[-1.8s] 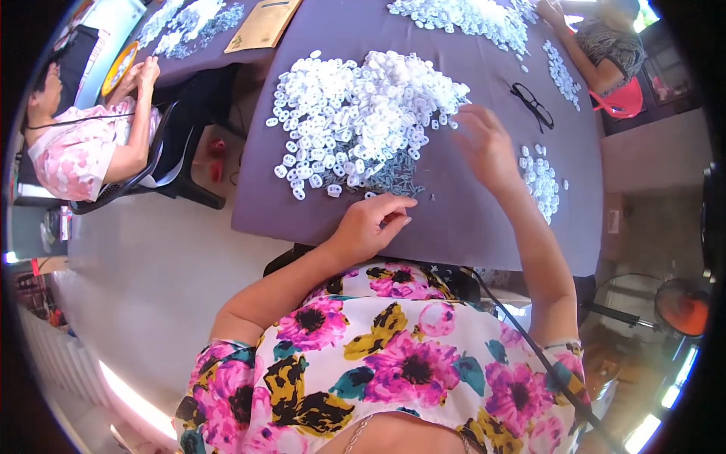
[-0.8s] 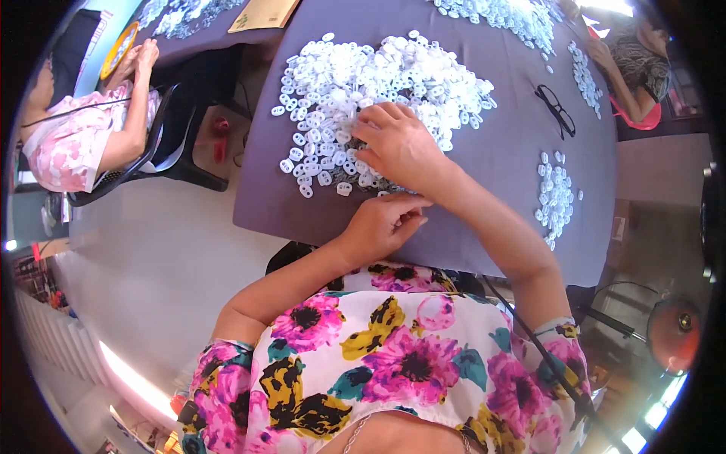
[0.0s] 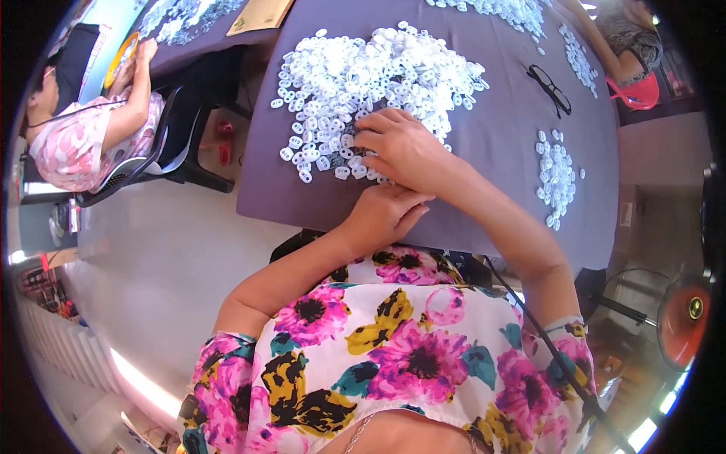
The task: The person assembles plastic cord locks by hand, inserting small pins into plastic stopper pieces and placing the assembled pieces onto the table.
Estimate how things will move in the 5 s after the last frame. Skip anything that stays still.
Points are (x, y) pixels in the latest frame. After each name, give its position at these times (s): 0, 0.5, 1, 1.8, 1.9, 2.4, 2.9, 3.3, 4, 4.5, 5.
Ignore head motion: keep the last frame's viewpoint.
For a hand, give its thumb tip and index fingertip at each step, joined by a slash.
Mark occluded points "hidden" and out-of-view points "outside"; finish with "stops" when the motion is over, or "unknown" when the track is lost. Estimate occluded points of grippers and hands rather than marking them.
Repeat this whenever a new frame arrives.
white plastic cord lock piece: hidden hidden hidden hidden hidden hidden (395, 156) (416, 144) (429, 145) (437, 146) (467, 166)
left hand: (422, 210)/(431, 197) (424, 224)/(440, 204) (440, 178)/(453, 164) (434, 155)/(441, 148) (428, 154)/(434, 149) (401, 153)/(410, 145) (393, 163)/(398, 150) (412, 149)/(415, 137) (407, 143)/(408, 138) (417, 162)/(419, 152) (400, 161)/(406, 157)
right hand: (372, 159)/(366, 144) (384, 176)/(386, 166) (503, 150)/(499, 141) (451, 201)/(456, 194) (452, 200)/(456, 194) (461, 184)/(461, 176) (439, 155)/(439, 154) (442, 160)/(441, 152) (420, 148)/(422, 137) (439, 150)/(444, 145) (471, 168)/(472, 166)

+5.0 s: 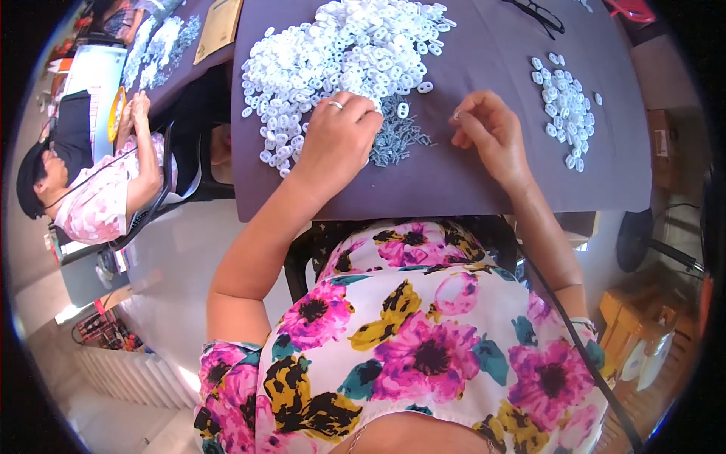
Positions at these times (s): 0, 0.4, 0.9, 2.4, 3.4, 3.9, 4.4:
white plastic cord lock piece: (456, 116) (457, 118) (460, 113) (431, 147) (429, 145) (442, 134) (440, 134)
small metal pin: hidden hidden hidden (422, 146) (422, 144) (433, 135) (430, 134)
white oval two-hole stopper: hidden hidden hidden hidden hidden (404, 107) (398, 134)
left hand: (377, 131)/(380, 125) (423, 151)/(429, 142) (426, 148)/(430, 143) (414, 148)/(421, 132) (415, 149)/(421, 118) (400, 113)/(400, 106) (396, 134)/(401, 121)
right hand: (461, 116)/(461, 115) (459, 122)/(459, 115) (461, 118)/(460, 110) (439, 150)/(434, 139) (434, 145)/(431, 140) (447, 136)/(443, 130) (446, 135)/(442, 129)

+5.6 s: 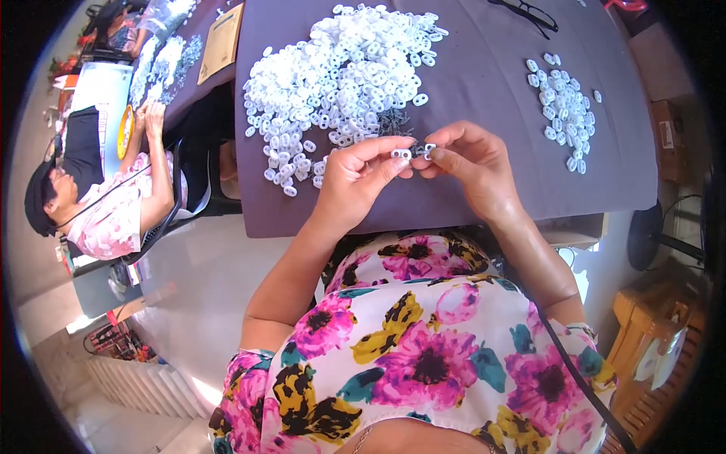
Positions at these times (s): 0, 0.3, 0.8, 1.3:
left hand: (401, 161)/(409, 141) (405, 165)/(413, 145) (406, 165)/(410, 144) (419, 174)/(407, 152)

